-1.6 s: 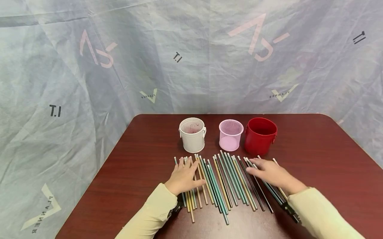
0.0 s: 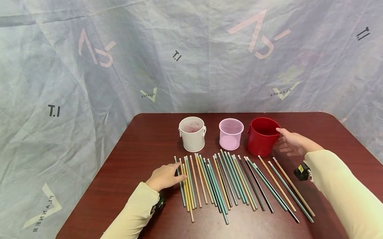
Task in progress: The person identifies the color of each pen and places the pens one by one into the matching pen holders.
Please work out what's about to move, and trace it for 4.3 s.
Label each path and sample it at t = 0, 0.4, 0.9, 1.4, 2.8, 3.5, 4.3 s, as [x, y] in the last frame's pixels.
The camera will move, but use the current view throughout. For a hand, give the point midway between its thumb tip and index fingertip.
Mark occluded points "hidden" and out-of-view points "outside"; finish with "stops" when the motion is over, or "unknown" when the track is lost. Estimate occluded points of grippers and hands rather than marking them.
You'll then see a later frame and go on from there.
left hand: [184, 171] [182, 174] [177, 177] stops

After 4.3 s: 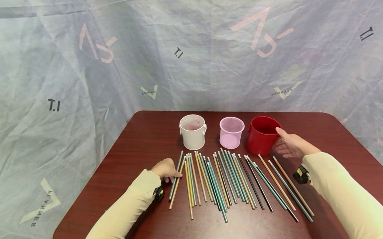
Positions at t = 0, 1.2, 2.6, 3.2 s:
green pencil: [176, 176] [162, 133] [174, 109] [182, 103]
left hand: [178, 177] [168, 134] [177, 106] [186, 104]

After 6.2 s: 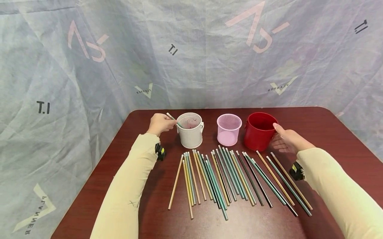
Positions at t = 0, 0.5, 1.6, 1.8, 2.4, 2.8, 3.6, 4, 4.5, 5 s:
yellow pencil: [176, 182] [176, 182] [176, 182] [176, 182] [171, 173] [174, 156] [175, 116] [193, 107] [212, 109] [221, 118]
left hand: [176, 123] [178, 145] [181, 166] [181, 165] [179, 161] [183, 147] [169, 106] [187, 99] [208, 102] [218, 114]

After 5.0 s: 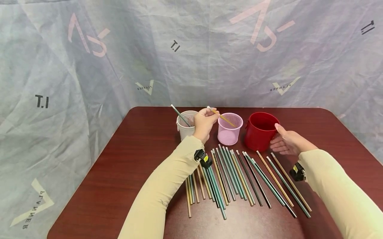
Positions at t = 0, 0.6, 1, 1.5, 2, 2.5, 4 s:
yellow pencil: [222, 118] [224, 124] [225, 126] [221, 122] stops
yellow pencil: [187, 189] [187, 189] [187, 189] [187, 189] [187, 189] [187, 187] [181, 152]
left hand: [219, 113] [222, 119] [223, 122] [215, 129] [184, 152] [182, 171] [188, 137]

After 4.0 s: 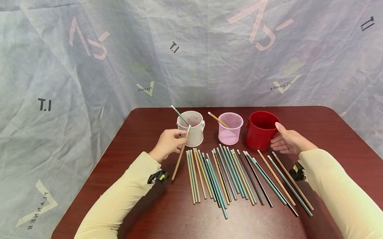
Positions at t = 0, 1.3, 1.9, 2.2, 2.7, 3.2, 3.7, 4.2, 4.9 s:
yellow pencil: [181, 153] [209, 105] [225, 114] [229, 122] [225, 125] [219, 119] stops
left hand: [188, 137] [206, 96] [225, 108] [232, 116] [228, 122] [216, 134] [186, 158] [188, 164] [188, 166]

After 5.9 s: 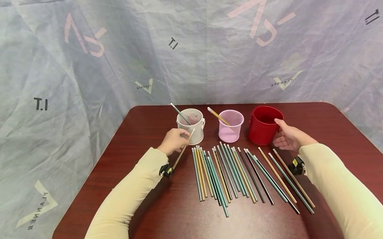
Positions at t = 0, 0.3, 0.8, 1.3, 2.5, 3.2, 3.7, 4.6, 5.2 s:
yellow pencil: [181, 153] [181, 131] [182, 113] [195, 105] [225, 117] [226, 124] [219, 115] stops
green pencil: [197, 175] [197, 175] [197, 175] [197, 175] [197, 175] [197, 175] [197, 175] [196, 177] [183, 170]
left hand: [189, 140] [179, 120] [172, 102] [186, 101] [224, 115] [224, 121] [214, 131] [193, 159] [192, 155]

